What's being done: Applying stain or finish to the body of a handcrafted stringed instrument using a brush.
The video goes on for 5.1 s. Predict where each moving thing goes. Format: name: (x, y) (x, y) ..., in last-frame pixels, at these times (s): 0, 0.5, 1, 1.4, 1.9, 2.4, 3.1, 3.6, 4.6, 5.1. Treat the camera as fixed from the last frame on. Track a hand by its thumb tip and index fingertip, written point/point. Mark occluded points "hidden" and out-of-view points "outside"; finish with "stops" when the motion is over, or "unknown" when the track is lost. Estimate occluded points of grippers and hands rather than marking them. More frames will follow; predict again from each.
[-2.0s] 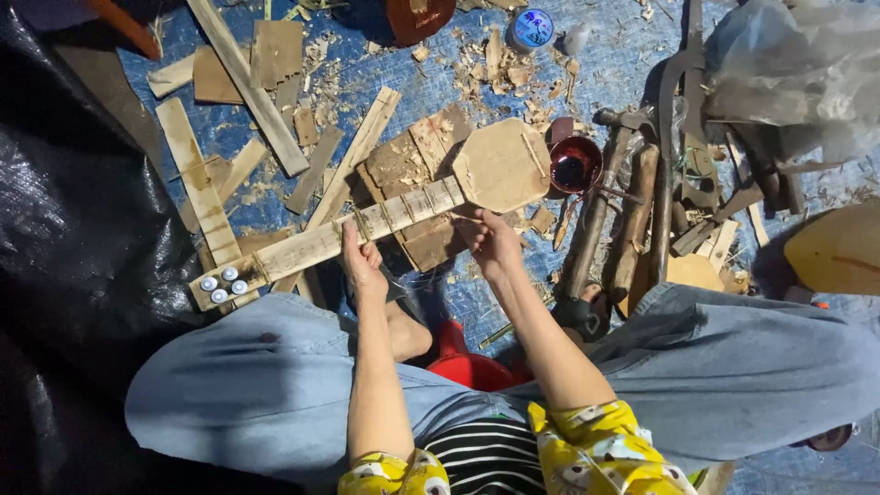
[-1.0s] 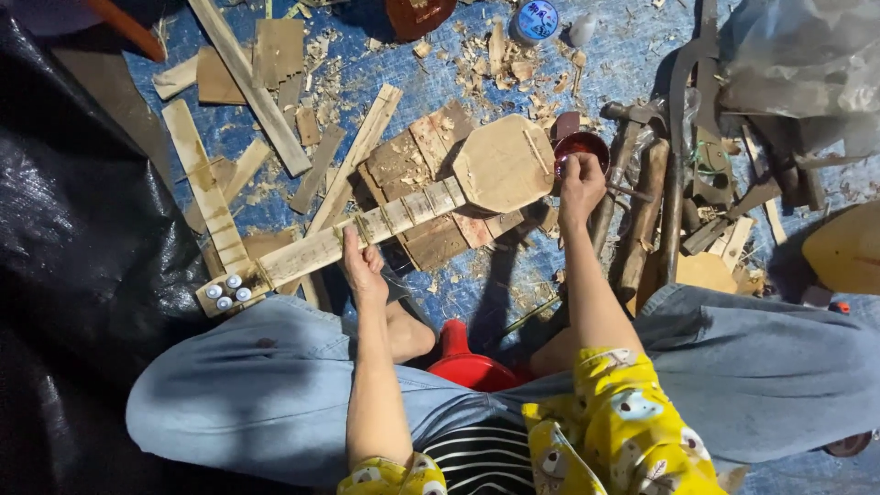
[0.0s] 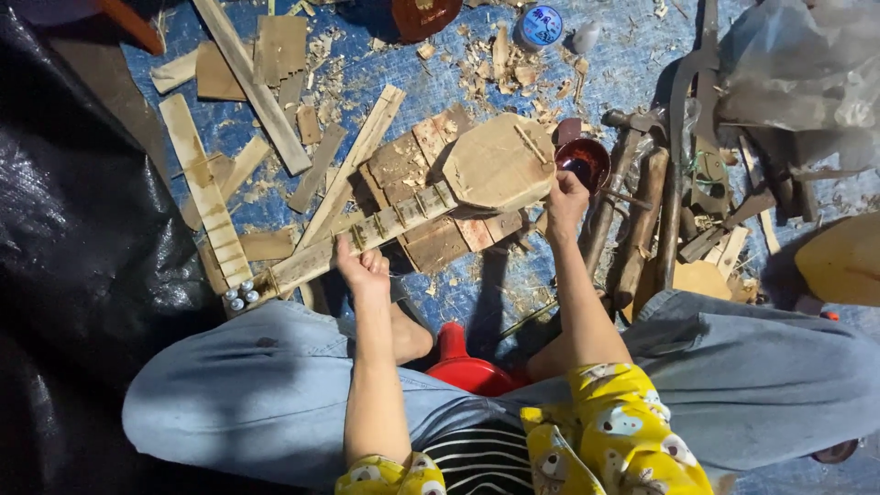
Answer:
left hand: (334, 234)/(358, 261) (334, 232)/(355, 260) (342, 239)/(360, 265) (344, 239)/(370, 264) (349, 232)/(374, 246) (339, 233)/(376, 251) (345, 231)/(390, 241) (346, 233)/(391, 248) (358, 231)/(382, 243) (360, 235)/(380, 253)
right hand: (546, 168)/(545, 174) (549, 171)/(551, 176) (506, 173)/(517, 166) (432, 215)/(434, 214) (391, 232)/(393, 228) (379, 241)/(380, 237) (368, 236)/(369, 233) (361, 243)/(361, 241) (373, 258)/(371, 258) (412, 261)/(410, 256)

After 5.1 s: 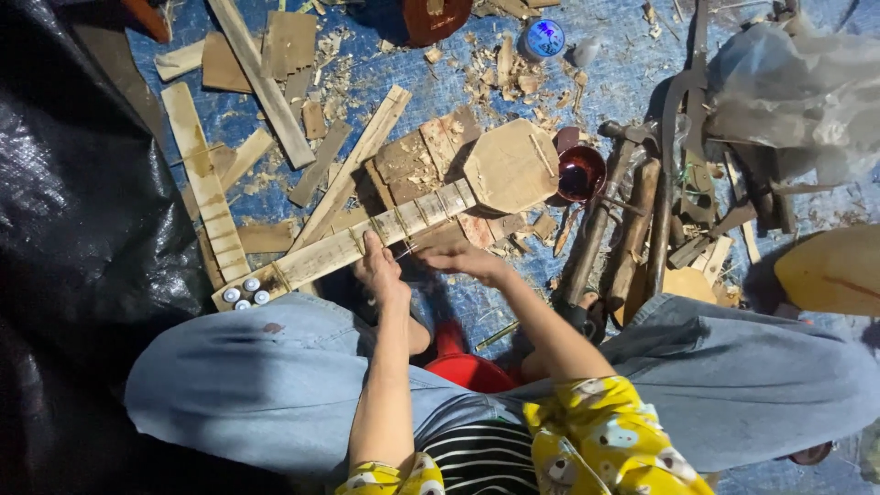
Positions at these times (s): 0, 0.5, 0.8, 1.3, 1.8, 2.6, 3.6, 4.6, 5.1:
small thin-handled brush: (565, 228) (565, 228) (565, 228) (565, 228) (565, 228) (580, 197) (529, 185) (513, 210) (542, 216)
right hand: (421, 258)/(417, 254) (629, 202)/(646, 198) (609, 208)/(622, 205) (621, 213)/(653, 172) (581, 211)/(590, 213) (583, 204)/(583, 200) (541, 217)/(543, 208) (527, 241)/(522, 234) (537, 253)/(537, 244)

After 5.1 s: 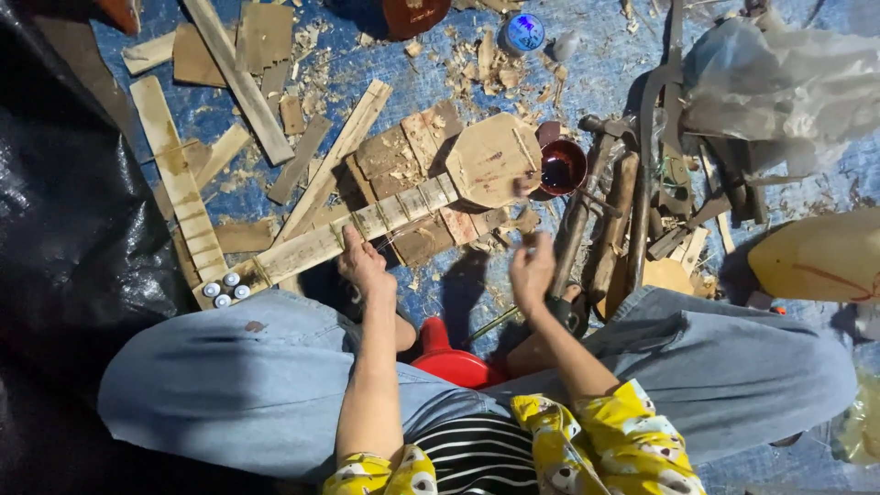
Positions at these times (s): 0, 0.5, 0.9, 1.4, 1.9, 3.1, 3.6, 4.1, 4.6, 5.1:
wooden stringed instrument with octagonal body: (400, 208) (400, 207) (400, 207) (399, 205) (382, 207) stops
small thin-handled brush: (525, 210) (510, 211) (529, 205) (505, 173) (575, 197) (563, 191) (577, 185) (481, 161) (517, 152) (467, 159)
left hand: (347, 225)/(362, 244) (343, 221)/(365, 246) (344, 224)/(361, 244) (350, 222)/(362, 242) (318, 226)/(339, 249) stops
right hand: (521, 248)/(521, 239) (513, 249)/(514, 238) (530, 239)/(529, 236) (518, 206)/(512, 205) (577, 215)/(580, 211) (570, 213)/(570, 208) (578, 202)/(580, 194) (500, 180)/(499, 175) (529, 167)/(530, 163) (486, 179)/(486, 173)

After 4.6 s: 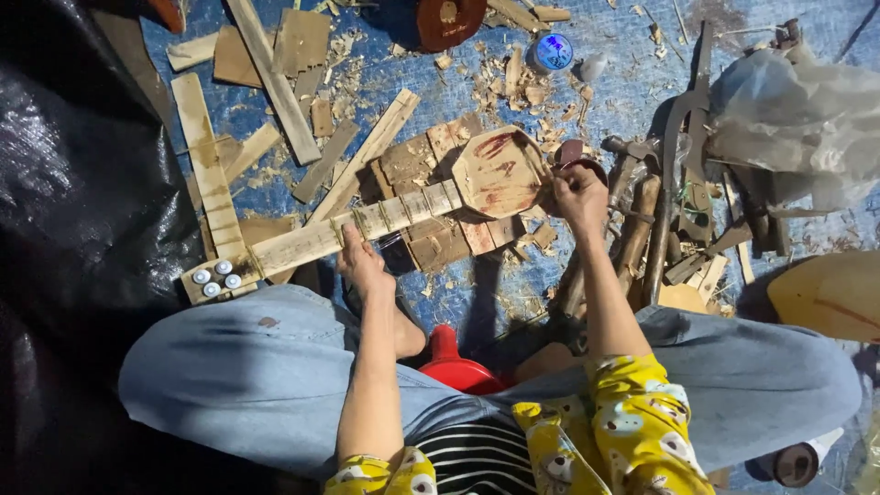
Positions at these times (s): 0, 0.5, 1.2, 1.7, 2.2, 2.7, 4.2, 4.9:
small thin-handled brush: (540, 168) (491, 172) (539, 194) (538, 186) (513, 177) (496, 173) (534, 214) (533, 180)
right hand: (552, 184)/(552, 180) (508, 193)/(508, 186) (560, 218)/(562, 214) (551, 206)/(557, 201) (525, 204)/(524, 199) (506, 197)/(509, 193) (541, 246)/(541, 248) (543, 209)/(545, 207)

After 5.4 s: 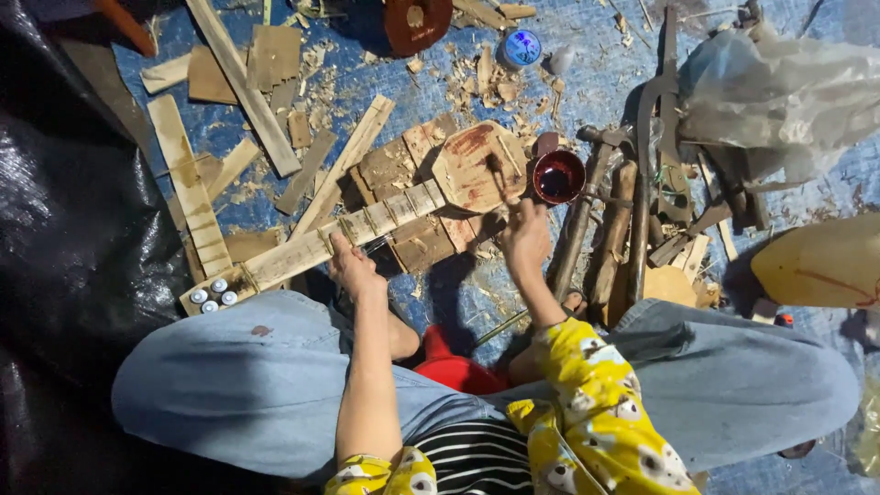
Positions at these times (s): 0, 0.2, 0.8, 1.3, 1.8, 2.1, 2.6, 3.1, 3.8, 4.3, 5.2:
small thin-handled brush: (502, 186) (499, 207) (490, 204) (494, 198) (482, 200) (482, 198) (481, 195) (482, 182) (487, 196) stops
left hand: (333, 232)/(347, 248) (333, 234)/(344, 249) (339, 235)/(353, 249) (366, 254)/(365, 265) (358, 260)/(371, 261) (344, 261)/(368, 259) (342, 263)/(352, 268) (332, 253)/(325, 261) (348, 234)/(325, 238) (625, 346)/(606, 308) (714, 356)/(726, 345)
right hand: (513, 220)/(511, 217) (515, 241)/(516, 225) (508, 231)/(508, 231) (505, 228)/(515, 220) (496, 228)/(506, 217) (495, 225)/(507, 209) (491, 222)/(510, 206) (492, 208)/(510, 199) (521, 191)/(538, 196) (617, 178)/(630, 178) (876, 77)/(855, 69)

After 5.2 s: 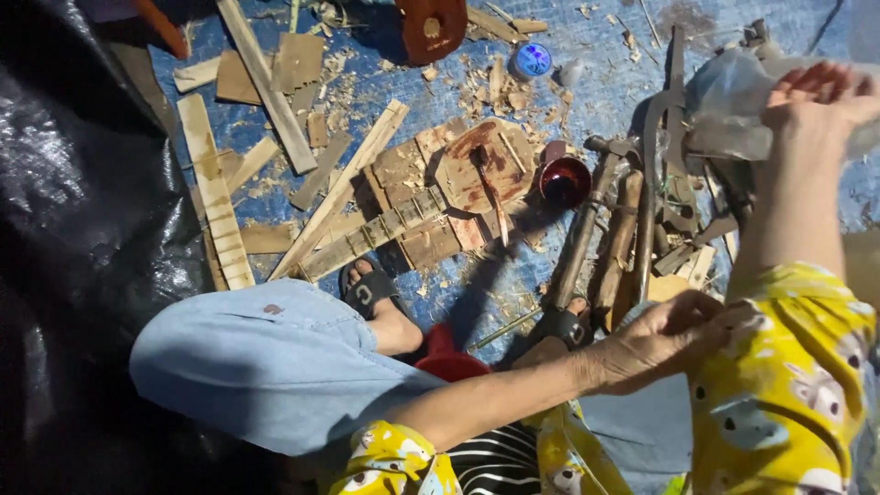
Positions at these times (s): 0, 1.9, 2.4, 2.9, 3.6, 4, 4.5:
small thin-handled brush: (492, 194) (492, 194) (492, 194) (492, 194) (492, 183) (486, 181) (503, 176)
left hand: (712, 332)/(724, 323) (665, 349)/(671, 333) (688, 370)/(691, 344) (440, 269)/(448, 271) (345, 234)/(362, 230) (337, 231)/(349, 256) (327, 248)/(331, 267)

